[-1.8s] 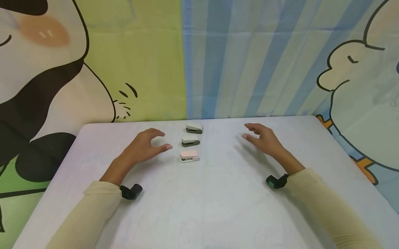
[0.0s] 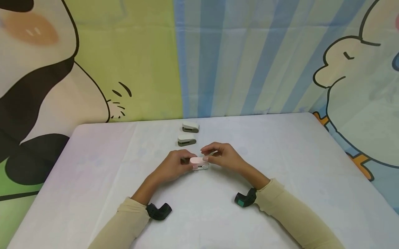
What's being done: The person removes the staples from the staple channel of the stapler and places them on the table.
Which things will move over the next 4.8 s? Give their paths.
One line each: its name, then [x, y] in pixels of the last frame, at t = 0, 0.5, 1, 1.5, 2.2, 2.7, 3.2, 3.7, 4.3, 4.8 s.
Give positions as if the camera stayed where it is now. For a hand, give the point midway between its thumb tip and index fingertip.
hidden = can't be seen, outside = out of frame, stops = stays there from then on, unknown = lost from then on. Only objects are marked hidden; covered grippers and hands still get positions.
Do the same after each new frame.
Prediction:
left hand: [195, 163] [195, 169] [194, 169] [194, 169] [194, 169] [195, 169] [195, 169] [195, 171] [198, 172] [199, 171]
right hand: [202, 155] [198, 163] [196, 167] [196, 166] [200, 164] [206, 162] [211, 165] [206, 160] [200, 169] [202, 171]

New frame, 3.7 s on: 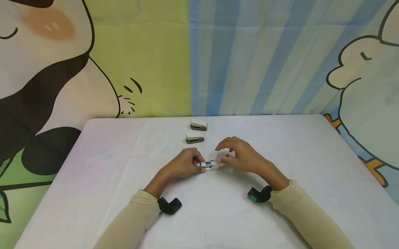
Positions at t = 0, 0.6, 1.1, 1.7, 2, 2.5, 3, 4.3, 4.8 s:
short silver staple strip: [208, 165] [205, 166] [208, 166] [209, 165] [210, 164] [210, 159] [215, 148] [219, 129] [221, 130]
right hand: [214, 158] [208, 167] [210, 169] [211, 167] [212, 166] [212, 161] [214, 151] [219, 129] [222, 130]

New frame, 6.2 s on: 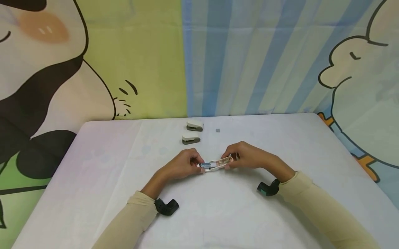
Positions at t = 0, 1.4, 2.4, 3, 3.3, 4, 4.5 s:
pink mini stapler: [215, 165] [247, 132] stops
left hand: [202, 169] [234, 135] [234, 134] [224, 125] [210, 123] [186, 136] [187, 142]
right hand: [222, 165] [254, 130] [254, 127] [240, 120] [221, 124] [190, 134] [185, 139]

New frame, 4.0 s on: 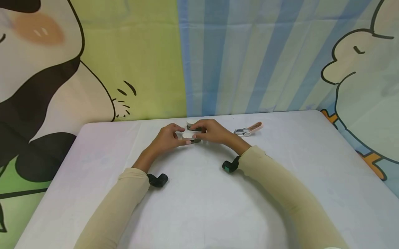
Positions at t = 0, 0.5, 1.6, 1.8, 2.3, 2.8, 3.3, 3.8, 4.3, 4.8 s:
white and olive mini stapler: [190, 138] [189, 138] [201, 164] [204, 170] [206, 177] [204, 179] [204, 175] [204, 174] [208, 172] [208, 169]
left hand: [186, 136] [187, 142] [198, 170] [199, 176] [202, 183] [200, 184] [201, 183] [201, 178] [199, 175] [196, 172]
right hand: [190, 134] [185, 140] [198, 165] [200, 173] [198, 182] [198, 182] [201, 177] [205, 173] [215, 170] [220, 169]

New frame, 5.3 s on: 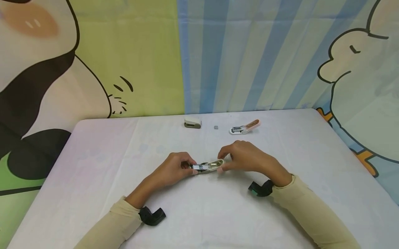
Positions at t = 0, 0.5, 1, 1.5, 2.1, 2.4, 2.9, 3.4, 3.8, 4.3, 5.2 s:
white and olive mini stapler: [206, 167] [200, 170] [199, 170] [199, 170] [198, 169] [199, 169] [206, 169] stops
silver staple strip: [198, 167] [198, 168] [198, 169] [198, 167] [198, 167] [198, 167] [202, 155] [209, 143] [216, 128] [214, 133] [216, 134]
right hand: [217, 165] [202, 171] [201, 173] [201, 171] [199, 170] [200, 169] [205, 157] [212, 145] [218, 130] [215, 132] [219, 133]

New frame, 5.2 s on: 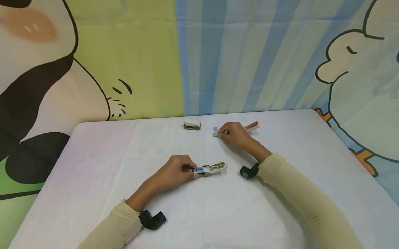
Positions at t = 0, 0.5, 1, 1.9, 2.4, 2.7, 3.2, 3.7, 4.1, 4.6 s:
white and olive mini stapler: [208, 169] [208, 170] [209, 169] [210, 169] [219, 160] [229, 153] [243, 143] [248, 140] [248, 140] [244, 141]
left hand: [196, 173] [196, 174] [196, 174] [196, 173] [206, 163] [217, 154] [232, 143] [238, 140] [236, 141] [228, 137]
right hand: [218, 134] [219, 135] [213, 147] [220, 168] [229, 160] [239, 153] [254, 142] [259, 138] [257, 137] [251, 125]

